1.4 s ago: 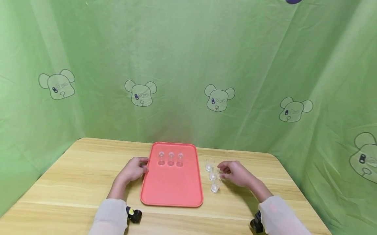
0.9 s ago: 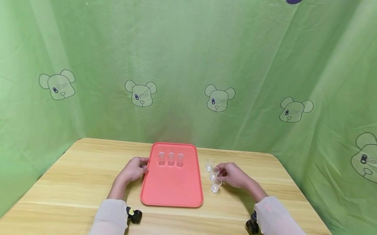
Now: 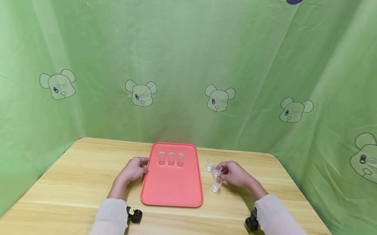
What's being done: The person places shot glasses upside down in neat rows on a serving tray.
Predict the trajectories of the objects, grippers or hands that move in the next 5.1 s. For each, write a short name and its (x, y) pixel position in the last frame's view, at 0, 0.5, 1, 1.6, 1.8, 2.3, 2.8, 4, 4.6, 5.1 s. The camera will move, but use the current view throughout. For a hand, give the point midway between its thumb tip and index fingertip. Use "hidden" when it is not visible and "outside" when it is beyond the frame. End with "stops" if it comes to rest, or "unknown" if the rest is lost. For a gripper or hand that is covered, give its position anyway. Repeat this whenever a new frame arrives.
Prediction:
clear shot glass: (217, 171) (218, 165) (212, 161) (199, 158) (193, 157) (180, 159) (172, 162) (165, 166) (161, 169) (161, 169)
right hand: (226, 174) (226, 168) (221, 163) (208, 159) (202, 159) (190, 161) (183, 165) (174, 164) (169, 167) (169, 166)

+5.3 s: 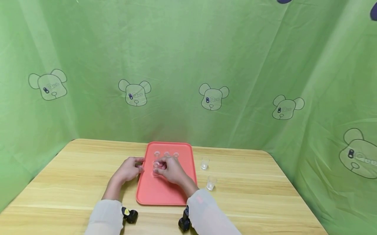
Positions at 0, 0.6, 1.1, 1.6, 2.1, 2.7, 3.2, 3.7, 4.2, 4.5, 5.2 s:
clear shot glass: (211, 183) (211, 183) (211, 183) (211, 183) (211, 183) (211, 183) (211, 182) (211, 182) (208, 179) (205, 175) (191, 170)
right hand: (164, 165) (173, 160) (189, 157) (208, 161) (220, 174) (219, 183) (219, 188) (219, 188) (216, 184) (213, 181) (201, 173)

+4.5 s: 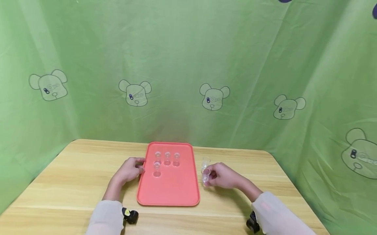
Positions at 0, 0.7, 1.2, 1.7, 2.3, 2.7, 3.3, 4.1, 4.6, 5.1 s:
clear shot glass: (206, 176) (192, 171) (179, 167) (171, 164) (170, 165) (169, 166) stops
right hand: (214, 181) (202, 173) (191, 169) (185, 166) (182, 165) (180, 164) (177, 164) (177, 165) (190, 159) (205, 156)

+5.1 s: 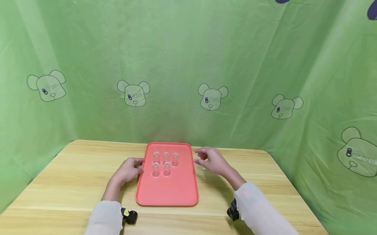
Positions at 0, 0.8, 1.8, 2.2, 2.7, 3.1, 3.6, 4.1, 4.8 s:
clear shot glass: (203, 167) (203, 167) (204, 164) (204, 163) (204, 162) (201, 161) (194, 163) (187, 166) (180, 167)
right hand: (203, 156) (214, 157) (211, 166) (212, 166) (212, 166) (209, 164) (204, 166) (199, 166) (192, 165)

